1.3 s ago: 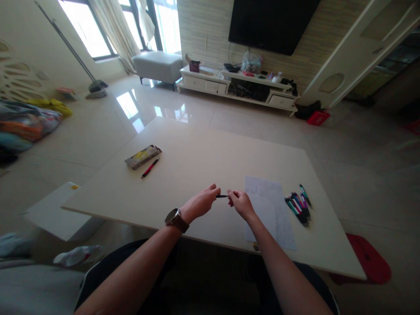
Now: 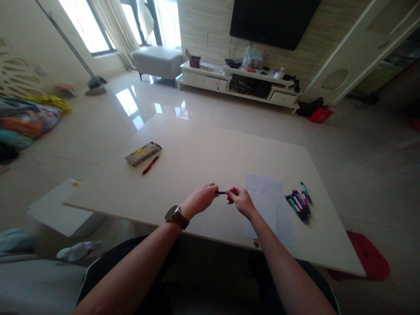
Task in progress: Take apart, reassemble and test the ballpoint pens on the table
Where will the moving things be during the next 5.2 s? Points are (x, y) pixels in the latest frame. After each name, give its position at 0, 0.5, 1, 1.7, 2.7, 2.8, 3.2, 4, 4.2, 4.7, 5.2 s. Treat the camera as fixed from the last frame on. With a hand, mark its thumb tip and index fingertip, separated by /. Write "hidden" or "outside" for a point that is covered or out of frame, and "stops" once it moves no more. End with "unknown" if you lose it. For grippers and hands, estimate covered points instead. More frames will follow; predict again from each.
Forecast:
black pen grip section: (222, 192) (221, 195) (222, 195) (224, 191) (233, 189) (233, 189) (233, 188) (243, 188) (241, 188) hidden hidden
thin pen ink refill: hidden hidden hidden (219, 192) (225, 191) (225, 191) (225, 190) (218, 190) (211, 192) (221, 192) (211, 195)
left hand: (220, 195)/(218, 196) (218, 198)/(219, 196) (219, 197)/(219, 195) (222, 194)/(219, 194) (203, 192)/(206, 187) (206, 191)/(209, 184) (220, 194)/(222, 196) (209, 195)/(211, 197) (202, 197)/(203, 199) (222, 196)/(221, 198) (205, 187)/(206, 188)
right hand: (226, 191)/(228, 195) (224, 191)/(227, 195) (226, 190)/(228, 195) (228, 190)/(227, 188) (236, 184)/(236, 185) (236, 184)/(236, 185) (237, 182)/(237, 184) (238, 183)/(238, 190) (237, 184)/(236, 190) (223, 192)/(223, 199) (227, 190)/(228, 194)

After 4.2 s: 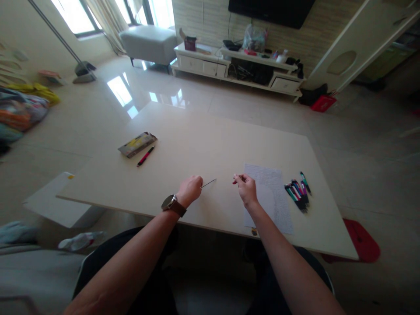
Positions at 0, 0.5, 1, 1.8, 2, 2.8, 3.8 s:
black pen grip section: (240, 179) hidden hidden (220, 183) (220, 183) (218, 181) (215, 183)
thin pen ink refill: (209, 183) (219, 183) (210, 184) stops
left hand: (199, 188)/(201, 190) (219, 186)/(218, 188) (202, 178)/(204, 179) (216, 180)/(217, 181) (217, 180)/(215, 185) (215, 178)/(212, 186) (213, 182)/(216, 183)
right hand: (235, 174)/(235, 181) (220, 183)/(221, 190) (225, 181)/(226, 185) (222, 179)/(221, 191) (223, 178)/(223, 191) (222, 182)/(224, 183) (226, 181)/(227, 180)

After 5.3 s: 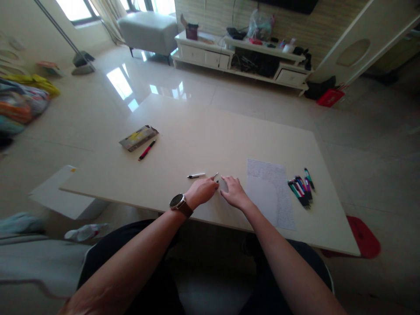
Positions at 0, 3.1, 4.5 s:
right hand: (222, 190)/(220, 177) (210, 202)/(210, 203) (210, 197)/(208, 203)

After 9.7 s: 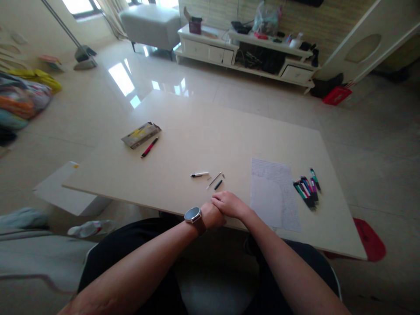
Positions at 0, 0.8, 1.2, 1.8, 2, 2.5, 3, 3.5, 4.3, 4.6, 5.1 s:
white pen barrel with black clicker: (199, 174) (199, 174) (199, 174) (206, 174) (206, 174) (218, 176) (218, 176) (222, 173) (222, 176) (222, 175) (205, 172)
thin pen ink refill: (214, 180) (216, 178) (221, 174) (234, 173) (234, 173) (234, 173) (232, 171) (235, 171) (233, 171) (232, 168) (210, 168)
left hand: (224, 221)/(222, 222) (207, 184)/(207, 187) (212, 183)/(211, 185) (203, 177)/(206, 174) (203, 177)/(205, 175) (216, 178)/(216, 178) (223, 175)/(221, 177) (227, 174)/(226, 175) (230, 177)/(228, 178) (231, 175)/(228, 176) (212, 176)/(209, 174)
right hand: (212, 201)/(214, 207) (224, 184)/(226, 189) (224, 183)/(225, 187) (230, 175)/(228, 177) (229, 175)/(228, 178) (232, 172)/(232, 174) (227, 173)/(227, 172) (232, 171)/(229, 172) (230, 173)/(227, 175) (228, 174)/(225, 171) (228, 176)/(227, 176)

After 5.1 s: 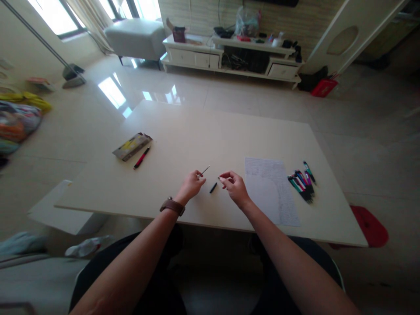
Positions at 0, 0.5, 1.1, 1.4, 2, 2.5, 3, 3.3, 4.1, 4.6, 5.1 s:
black pen grip section: (213, 187) (213, 187) (213, 187) (213, 187) (213, 187) (212, 188) (215, 186) (224, 171) (216, 178) (216, 182) (215, 176)
white pen barrel with black clicker: (198, 177) (206, 177) (206, 177) (206, 176) (206, 175) (202, 176) (207, 178) (207, 179) (207, 181) hidden hidden
thin pen ink refill: (203, 171) (211, 171) (218, 173) (220, 174) (211, 170) (209, 170) (213, 174) (209, 174) (209, 180) hidden hidden
left hand: (206, 179)/(203, 178) (215, 179)/(212, 183) (219, 178)/(219, 185) (219, 179)/(218, 186) (212, 176)/(211, 176) (208, 176)/(207, 176) (212, 180)/(212, 179) (206, 178)/(207, 182) (206, 182)/(208, 183) (209, 184)/(214, 178) (211, 180)/(213, 179)
right hand: (220, 178)/(220, 178) (220, 180)/(220, 179) (227, 170)/(228, 170) (229, 169)/(230, 170) (220, 188)/(214, 183) (217, 192)/(214, 190) (219, 188)/(212, 186) (227, 174)/(224, 171) (220, 180)/(216, 178) (219, 178)/(216, 178) (218, 184)/(218, 177)

